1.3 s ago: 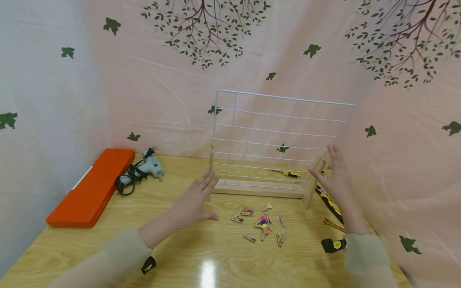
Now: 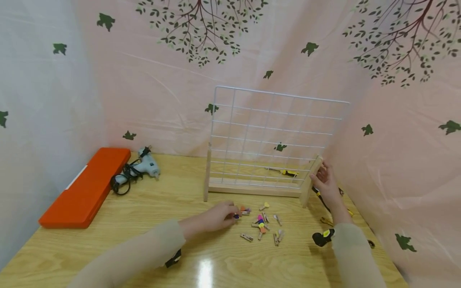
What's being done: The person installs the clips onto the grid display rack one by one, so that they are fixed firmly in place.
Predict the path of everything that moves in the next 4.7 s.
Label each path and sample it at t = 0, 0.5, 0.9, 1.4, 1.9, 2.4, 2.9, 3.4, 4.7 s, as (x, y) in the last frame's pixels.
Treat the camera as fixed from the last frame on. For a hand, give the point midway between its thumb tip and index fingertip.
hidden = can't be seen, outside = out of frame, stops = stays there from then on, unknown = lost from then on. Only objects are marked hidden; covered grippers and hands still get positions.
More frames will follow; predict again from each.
dark blue heart clip: (236, 217) (226, 199) (210, 158) (204, 139) stops
yellow heart clip: (236, 214) (236, 214) (236, 214) (236, 214) (236, 214) (236, 214) (236, 214) (235, 215) (207, 134)
left hand: (240, 219) (230, 201) (212, 155) (201, 136) (205, 136) (212, 163) (238, 212) (238, 222) (203, 132)

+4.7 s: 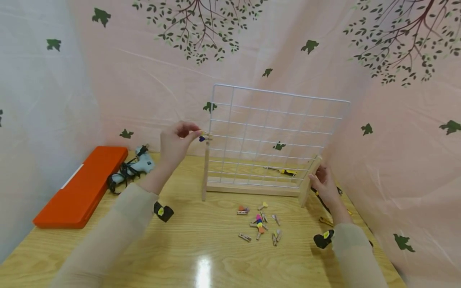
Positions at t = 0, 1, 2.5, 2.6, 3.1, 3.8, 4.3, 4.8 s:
pale blue heart clip: (245, 238) (245, 238) (247, 237) (247, 236) (232, 202) (200, 112) (207, 110) (207, 112)
left hand: (201, 131) (202, 123) (251, 239) (251, 238) (237, 205) (199, 110) (207, 108) (203, 109)

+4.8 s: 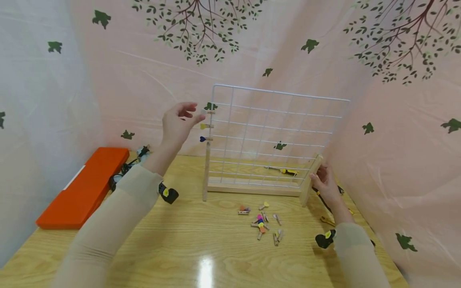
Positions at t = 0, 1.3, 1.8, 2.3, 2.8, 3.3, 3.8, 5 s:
purple heart clip: (243, 213) (245, 212) (240, 209) (232, 193) (204, 117) (207, 95) stops
left hand: (203, 110) (251, 215) (243, 212) (235, 193) (203, 114) (204, 91) (207, 91) (242, 195)

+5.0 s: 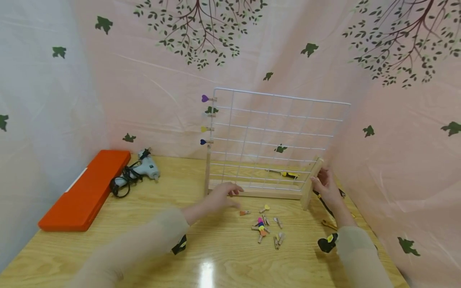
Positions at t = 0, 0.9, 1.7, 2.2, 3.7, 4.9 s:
orange heart clip: (244, 213) (236, 199) (226, 95) (226, 86) stops
yellow heart clip: (259, 229) (259, 229) (259, 229) (259, 229) (259, 228) (249, 144)
left hand: (243, 198) (243, 200) (228, 88) (230, 77) (263, 225) (253, 146)

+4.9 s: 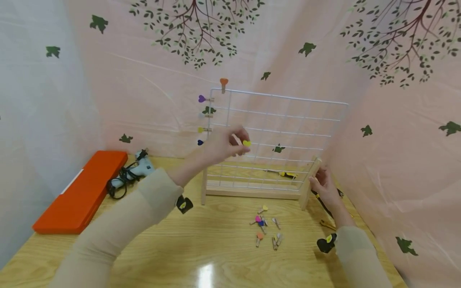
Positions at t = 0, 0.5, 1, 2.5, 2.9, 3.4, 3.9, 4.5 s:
yellow heart clip: (246, 144) (241, 82) (242, 88) stops
left hand: (250, 146) (244, 74) (247, 80) (208, 161) (209, 166) stops
right hand: (314, 173) (313, 172) (313, 172) (312, 173) (313, 173) (313, 172) (315, 175) (265, 202)

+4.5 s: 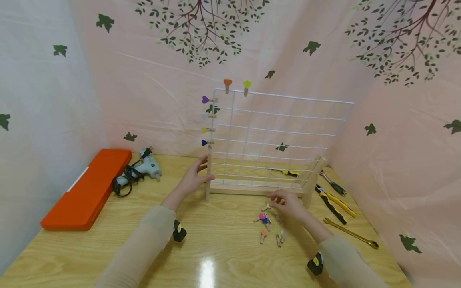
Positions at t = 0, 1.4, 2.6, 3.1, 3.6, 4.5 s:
pale yellow heart clip: (267, 207) (269, 204) (267, 90) stops
pink heart clip: (260, 218) (260, 218) (260, 218) (260, 218) (260, 218) (261, 208)
right hand: (269, 200) (269, 202) (268, 81) (280, 98) (259, 191) (260, 209)

